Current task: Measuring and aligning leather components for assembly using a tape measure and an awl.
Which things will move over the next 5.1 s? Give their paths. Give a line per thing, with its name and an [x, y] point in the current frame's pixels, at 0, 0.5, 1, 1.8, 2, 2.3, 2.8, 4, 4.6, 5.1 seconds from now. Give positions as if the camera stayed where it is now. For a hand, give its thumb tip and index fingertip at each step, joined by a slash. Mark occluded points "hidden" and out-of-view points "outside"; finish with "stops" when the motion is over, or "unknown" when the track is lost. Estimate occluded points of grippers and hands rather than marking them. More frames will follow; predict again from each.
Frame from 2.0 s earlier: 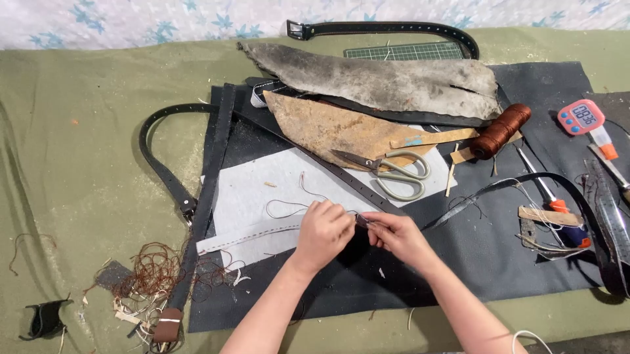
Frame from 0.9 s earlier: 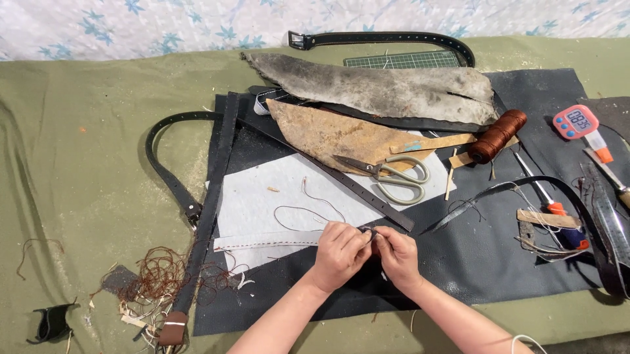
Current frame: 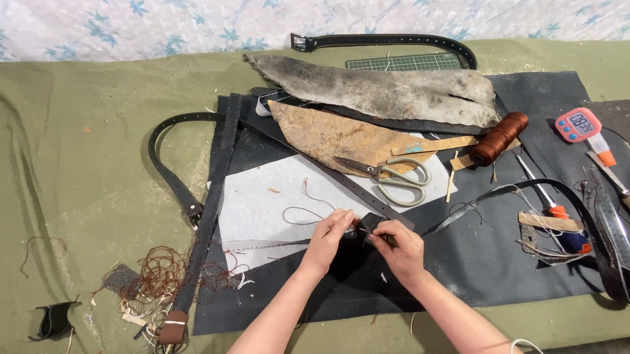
stitched black leather strip with white backing: [362, 226] [357, 226] [357, 224] [357, 222] [356, 222] [356, 222] [352, 220] [339, 213] [351, 218] [340, 216]
small awl with wooden handle: [379, 237] [376, 232] hidden hidden hidden hidden hidden [363, 234] [418, 250] [418, 250]
left hand: [350, 212]/[361, 222] [357, 217]/[361, 220] [353, 213]/[356, 213] [353, 213]/[355, 214] [352, 212]/[355, 213] [351, 213]/[354, 216] [346, 213]/[349, 218] [337, 208]/[338, 211] [349, 211]/[349, 213] [334, 202]/[336, 204]
right hand: [369, 234]/[374, 234] [368, 230]/[367, 231] [368, 231]/[361, 224] [367, 235]/[359, 225] [367, 237]/[360, 225] [367, 236]/[361, 224] [371, 235]/[361, 223] [370, 242]/[357, 228] [361, 223]/[361, 222] [485, 187]/[458, 220]

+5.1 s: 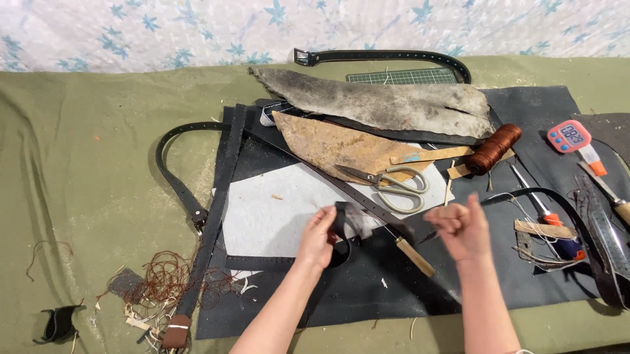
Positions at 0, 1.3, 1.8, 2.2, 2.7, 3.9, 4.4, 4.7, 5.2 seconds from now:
stitched black leather strip with white backing: [341, 222] [358, 223] [375, 234] [384, 240] [375, 233] [390, 218] [382, 233] [386, 205] [423, 134]
left hand: [334, 208]/[337, 211] [364, 227]/[363, 227] [375, 239]/[370, 248] [385, 248]/[376, 257] [371, 236]/[361, 248] [378, 237]/[383, 217] [371, 254]/[382, 239] [387, 212]/[385, 216] [386, 126]/[416, 106]
right hand: [479, 195]/[454, 226] [422, 198]/[388, 200] [427, 187]/[412, 189] [443, 186]/[425, 192] [461, 183]/[440, 188] [469, 187]/[457, 173] [476, 171]/[458, 159] [418, 187]/[405, 167] [405, 251]/[405, 241]

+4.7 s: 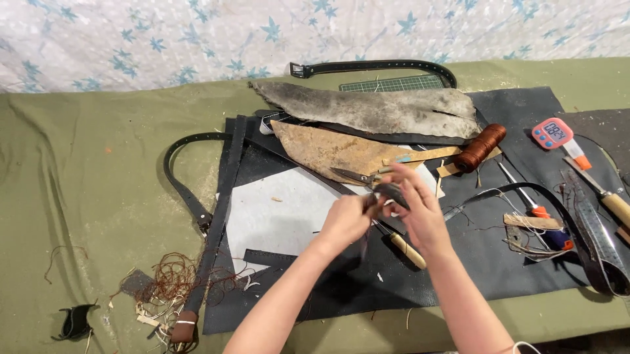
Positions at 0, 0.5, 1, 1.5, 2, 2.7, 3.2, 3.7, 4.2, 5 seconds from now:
stitched black leather strip with white backing: [377, 202] [401, 131] [350, 219] [338, 224] [341, 206] [323, 212] [336, 236] [351, 240] stops
small awl with wooden handle: [404, 247] [398, 241] [396, 246] [350, 221] [376, 217] [412, 227] [369, 222] [363, 229] [355, 230] [354, 230]
left hand: [378, 208]/[377, 212] [366, 124]/[392, 106] [309, 257]/[302, 247] [318, 236]/[308, 223] [333, 209]/[334, 210] [261, 182]/[246, 167] [311, 238]/[313, 228] [344, 239]/[340, 233] [343, 241]/[340, 237] [342, 242]/[338, 239]
right hand: [404, 182]/[392, 165] [399, 246]/[399, 237] [407, 258]/[394, 250] [358, 223]/[352, 227] [371, 220]/[366, 229] [395, 236]/[391, 234] [377, 228]/[370, 223] [369, 237]/[364, 237] stops

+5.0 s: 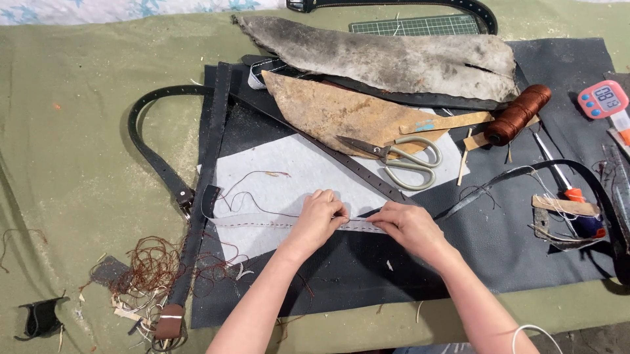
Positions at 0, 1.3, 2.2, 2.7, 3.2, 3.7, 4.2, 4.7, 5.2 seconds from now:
left hand: [347, 224]/[342, 221] [349, 219]/[346, 215] [349, 225]/[349, 220] [353, 223]/[354, 218] [350, 231]/[360, 209] [351, 233]/[362, 211] [351, 230]/[359, 209] [358, 211]/[358, 215] [365, 232]/[364, 226]
right hand: [376, 222]/[371, 221] [376, 223]/[371, 222] [382, 218]/[376, 213] [381, 228]/[363, 217] [380, 236]/[363, 228] [379, 239]/[363, 232] [379, 235]/[362, 225] [374, 221]/[363, 206] [370, 231]/[365, 218]

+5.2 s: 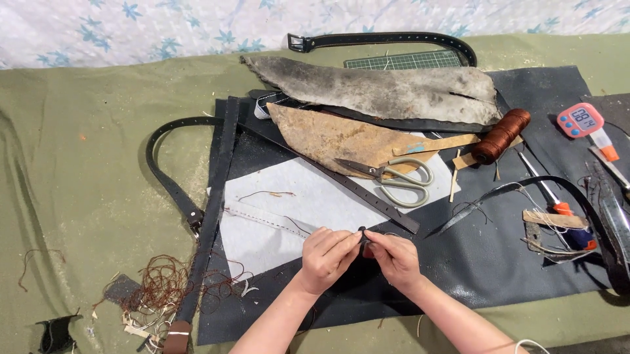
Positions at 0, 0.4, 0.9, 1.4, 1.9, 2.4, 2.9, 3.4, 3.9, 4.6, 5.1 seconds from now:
stitched black leather strip with white backing: [362, 239] [352, 233] [352, 244] [352, 245] [352, 244] [353, 245] [351, 230] [361, 231] [365, 232] [329, 209] [352, 237]
left hand: [361, 243]/[361, 237] [354, 231]/[353, 229] [346, 242]/[347, 237] [348, 247]/[349, 241] [348, 246]/[349, 239] [348, 246]/[349, 240] [351, 225]/[344, 228] [358, 230]/[359, 234] [364, 233]/[363, 237] [311, 205]/[314, 204] [349, 234]/[351, 233]
right hand: [368, 244]/[362, 232] [367, 239]/[357, 226] [369, 253]/[355, 239] [370, 253]/[358, 243] [371, 252]/[359, 243] [371, 253]/[357, 243] [364, 236]/[354, 223] [370, 238]/[367, 228] [373, 233]/[369, 230] [383, 238]/[374, 212] [371, 231]/[363, 226]

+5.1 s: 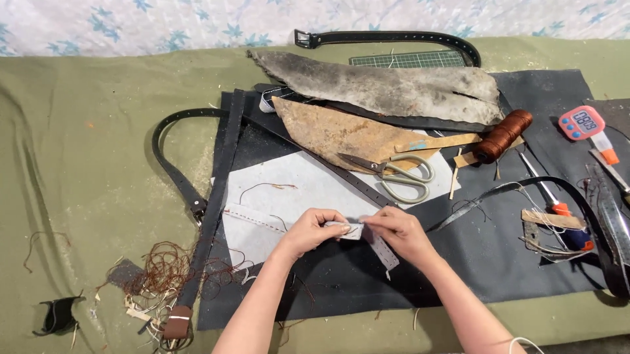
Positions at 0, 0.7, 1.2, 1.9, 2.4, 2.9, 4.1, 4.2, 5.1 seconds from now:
stitched black leather strip with white backing: [351, 231] [353, 243] [354, 242] [356, 244] [357, 245] [357, 246] [360, 236] [357, 235] [354, 242]
left hand: [349, 228]/[351, 226] [352, 241]/[355, 235] [354, 241]/[357, 233] [354, 242]/[357, 235] [355, 244]/[358, 237] [356, 244]/[358, 238] [359, 233]/[360, 233] [354, 229]/[356, 230] [352, 234]/[350, 237]
right hand: [370, 226]/[363, 220] [365, 242]/[357, 240] [367, 239]/[358, 237] [366, 241]/[357, 238] [367, 244]/[358, 241] [365, 245]/[357, 245] [368, 234]/[366, 229] [366, 237]/[361, 233] [366, 239]/[353, 239]

